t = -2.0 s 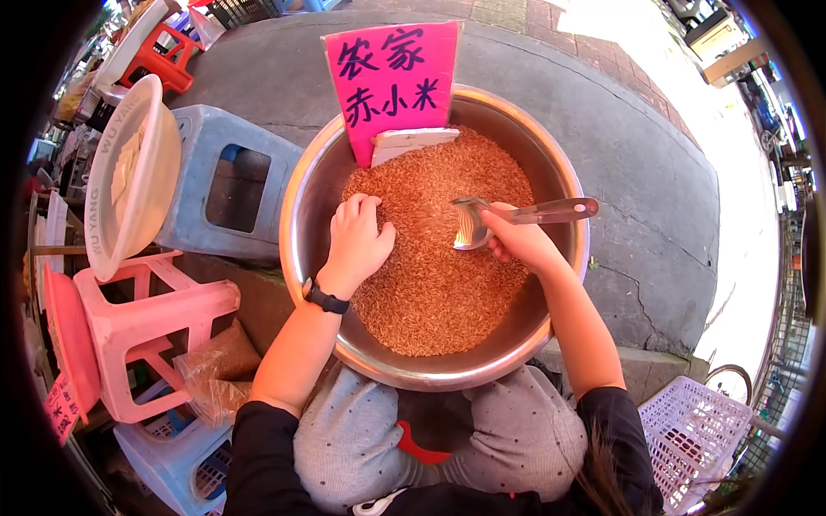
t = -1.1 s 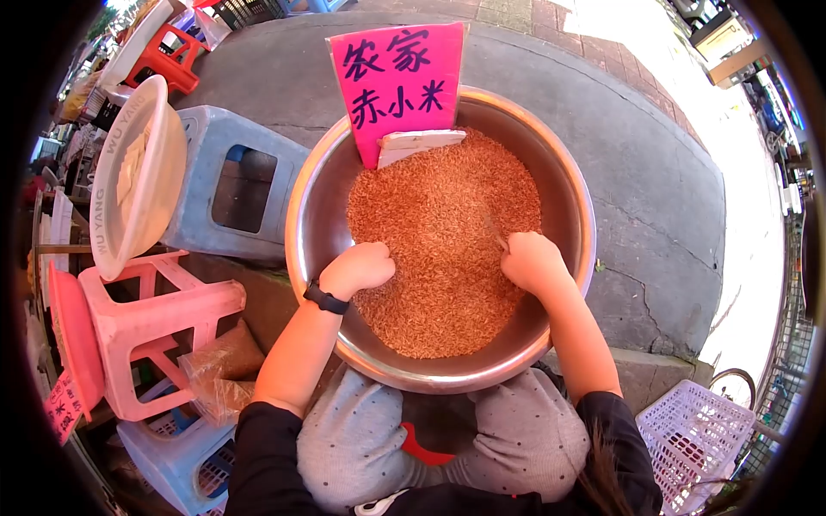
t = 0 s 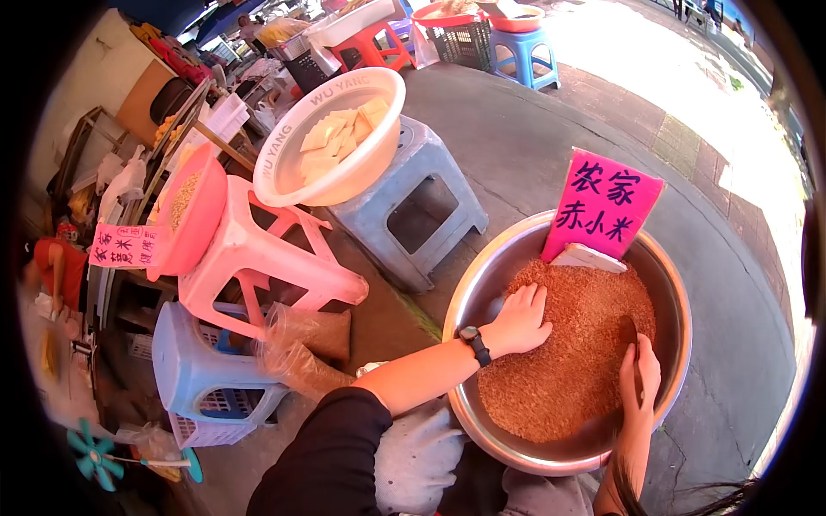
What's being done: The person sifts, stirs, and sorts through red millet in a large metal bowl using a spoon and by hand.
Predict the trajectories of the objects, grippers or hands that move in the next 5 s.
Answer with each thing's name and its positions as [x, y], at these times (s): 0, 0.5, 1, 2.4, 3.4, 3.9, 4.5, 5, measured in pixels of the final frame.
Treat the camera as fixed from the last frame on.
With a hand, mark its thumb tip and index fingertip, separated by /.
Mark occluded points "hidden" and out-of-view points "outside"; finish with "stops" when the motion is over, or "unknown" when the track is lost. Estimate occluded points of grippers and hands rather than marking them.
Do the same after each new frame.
metal spoon with brown handle: [636, 361] [640, 358] [637, 362] [652, 355] [590, 375] [653, 359] [639, 361] [616, 350]
left hand: [548, 323]/[541, 285] [551, 307]/[551, 282] [561, 308]/[564, 283] [551, 303]/[553, 294] [524, 361]/[509, 359] [556, 316]/[561, 298] [555, 316]/[565, 298] [564, 323]/[568, 298]
right hand: [634, 345]/[637, 336] [639, 340]/[641, 327] [631, 343]/[629, 330] [642, 343]/[635, 342] [590, 404]/[588, 418] [644, 341]/[640, 351] [636, 344]/[636, 340] [615, 344]/[619, 338]

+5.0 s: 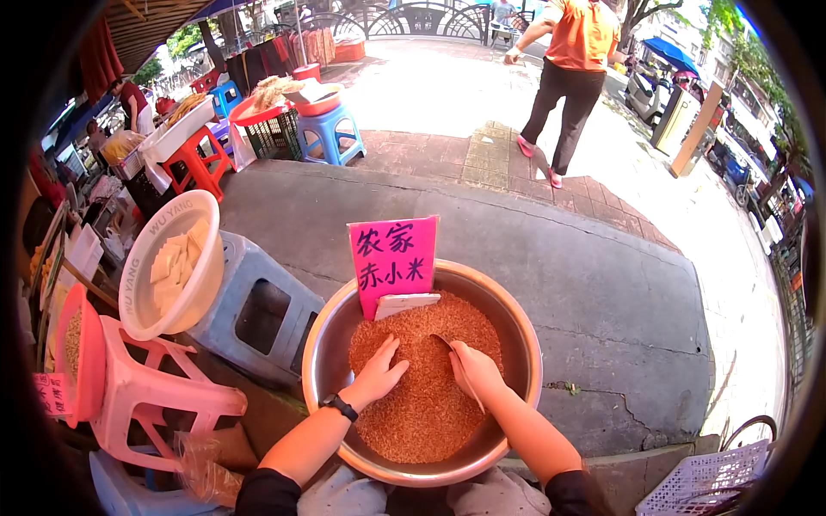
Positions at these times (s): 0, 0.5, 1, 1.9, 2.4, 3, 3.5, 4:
metal spoon with brown handle: [457, 360] [478, 345] [469, 376] [475, 353] [472, 360] [452, 386] [481, 356] [478, 343]
left hand: [402, 360]/[399, 340] [372, 369]/[366, 369] [383, 396]/[376, 396] [390, 361]/[394, 362] [380, 373]/[367, 365] [396, 400]/[383, 406] [393, 357]/[409, 345] [390, 370]/[379, 350]
right hand: [452, 356]/[454, 350] [477, 354]/[486, 355] [473, 394]/[476, 394] [457, 365]/[455, 379] [479, 361]/[485, 363] [466, 402]/[474, 407] [456, 361]/[452, 375] [480, 349]/[487, 354]

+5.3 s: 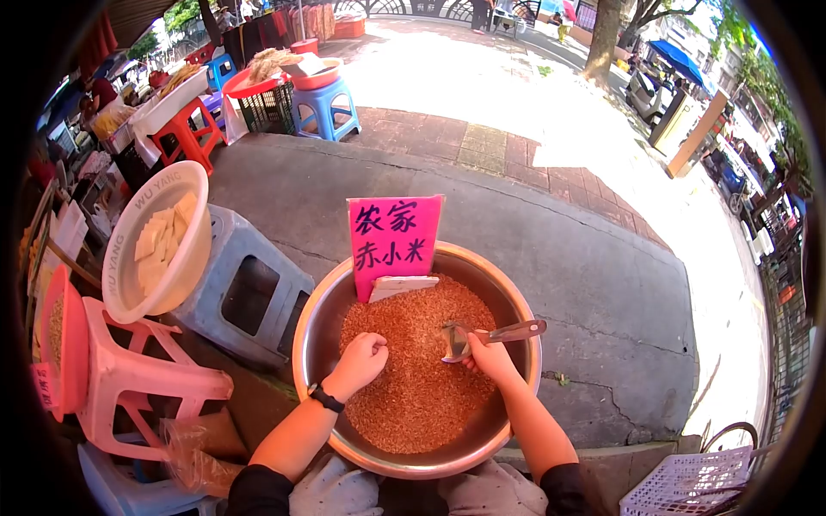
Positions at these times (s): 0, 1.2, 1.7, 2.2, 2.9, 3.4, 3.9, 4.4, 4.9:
metal spoon with brown handle: [488, 337] [485, 341] [486, 341] [466, 357] [458, 355] [487, 339] [452, 373] [494, 333] [495, 334]
left hand: [384, 349]/[383, 344] [385, 348]/[383, 343] [365, 369]/[359, 366] [374, 396]/[367, 395] [401, 392]/[385, 398] [365, 367]/[355, 353] [375, 384]/[368, 390] [372, 350]/[362, 325] [373, 361]/[358, 343]
right hand: [468, 334]/[465, 347] [471, 330]/[468, 330] [481, 335]/[483, 339] [470, 379]/[472, 379] [438, 368]/[444, 395] [478, 339]/[485, 349] [450, 391]/[472, 403] [480, 329]/[487, 343] [477, 329]/[481, 332]

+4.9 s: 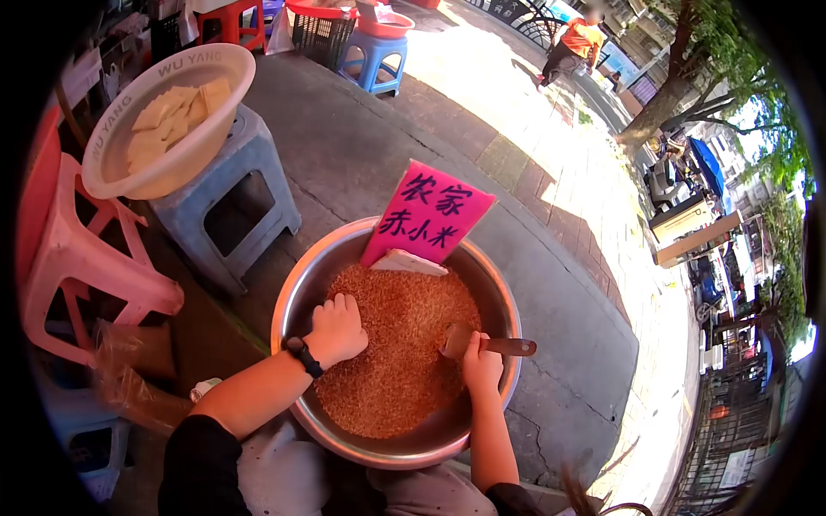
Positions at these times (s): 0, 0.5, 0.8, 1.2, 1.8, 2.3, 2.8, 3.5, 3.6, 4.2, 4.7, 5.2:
metal spoon with brown handle: [485, 344] [480, 351] [455, 359] [456, 346] [469, 331] [465, 335] [476, 326] [475, 331] [474, 330] [472, 333] [426, 356] [464, 329]
left hand: [357, 331]/[347, 306] [358, 339]/[352, 329] [351, 356]/[341, 354] [371, 342]/[361, 344] [352, 337]/[338, 325] [359, 341]/[343, 341] [364, 329]/[361, 309] [355, 344]/[337, 335] [356, 351]/[338, 347] [366, 323]/[348, 327] [349, 357]/[339, 356] [390, 325]/[395, 329]
right hand: [472, 335]/[471, 338] [458, 342]/[461, 348] [439, 368]/[449, 376] [432, 359]/[435, 370] [452, 345]/[453, 342] [464, 340]/[466, 344] [467, 339]/[469, 340] [463, 336]/[464, 341] [462, 339]/[461, 346] [454, 343]/[455, 344] [422, 376]/[428, 377] [444, 347]/[444, 356]

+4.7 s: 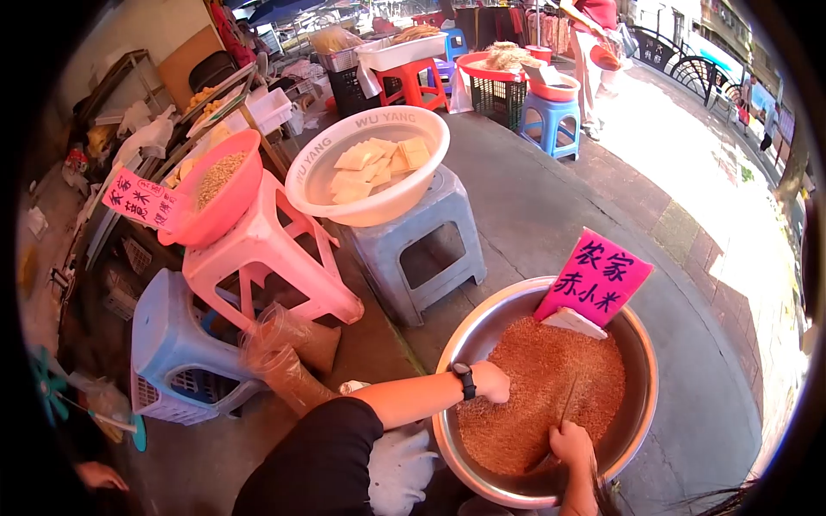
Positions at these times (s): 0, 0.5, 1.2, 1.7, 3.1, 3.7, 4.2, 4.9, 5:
metal spoon with brown handle: [565, 410] [605, 390] [550, 411] [580, 409] [624, 404] [620, 417] [610, 414] [551, 419] [555, 419]
left hand: [499, 393]/[491, 392] [543, 371]/[547, 377] [508, 410]/[496, 413] [495, 394]/[478, 393] [521, 334]/[524, 330] [534, 357]/[528, 364] [492, 370]/[489, 368] [485, 413]/[475, 408] [490, 419]/[478, 412]
right hand: [555, 427]/[560, 431] [583, 404]/[580, 412] [538, 426]/[538, 436] [577, 420]/[578, 419] [627, 394]/[637, 379] [613, 398]/[612, 388] [609, 409]/[609, 409] [546, 437]/[544, 452] [544, 436]/[537, 449]

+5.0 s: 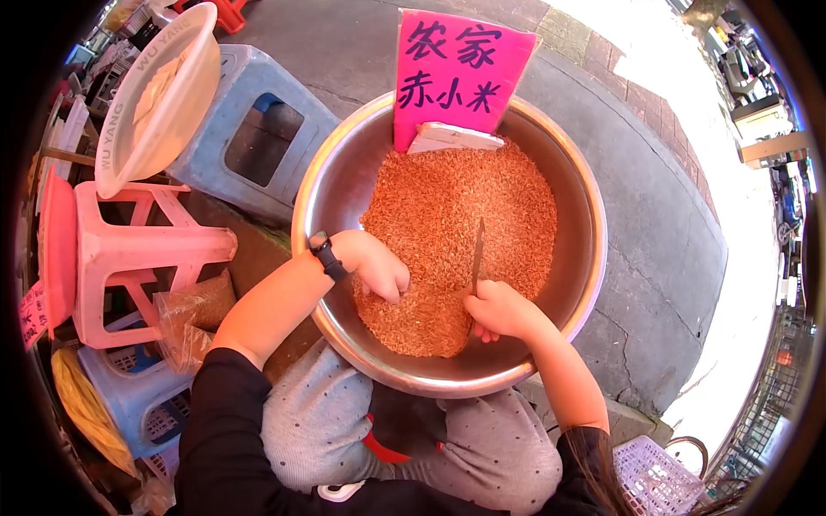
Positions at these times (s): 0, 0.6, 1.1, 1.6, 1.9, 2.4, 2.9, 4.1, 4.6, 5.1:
metal spoon with brown handle: [476, 271] [553, 262] [466, 308] [530, 276] [523, 289] [498, 292] [480, 307] [535, 290] [461, 291] [544, 268]
left hand: [393, 301]/[377, 297] [399, 221]/[399, 223] [388, 337]/[378, 329] [426, 268]/[420, 258] [399, 331]/[375, 325] [436, 312]/[438, 278] [391, 324]/[368, 318] [412, 288]/[400, 284] [434, 316]/[437, 301] [375, 288]/[355, 285]
right hand: [471, 298]/[471, 315] [532, 252]/[536, 257] [438, 334]/[461, 352] [481, 269]/[473, 278] [481, 296]/[490, 321] [463, 296]/[470, 302] [458, 328]/[478, 347] [514, 289]/[527, 304] [451, 303]/[465, 309] [546, 270]/[555, 271]

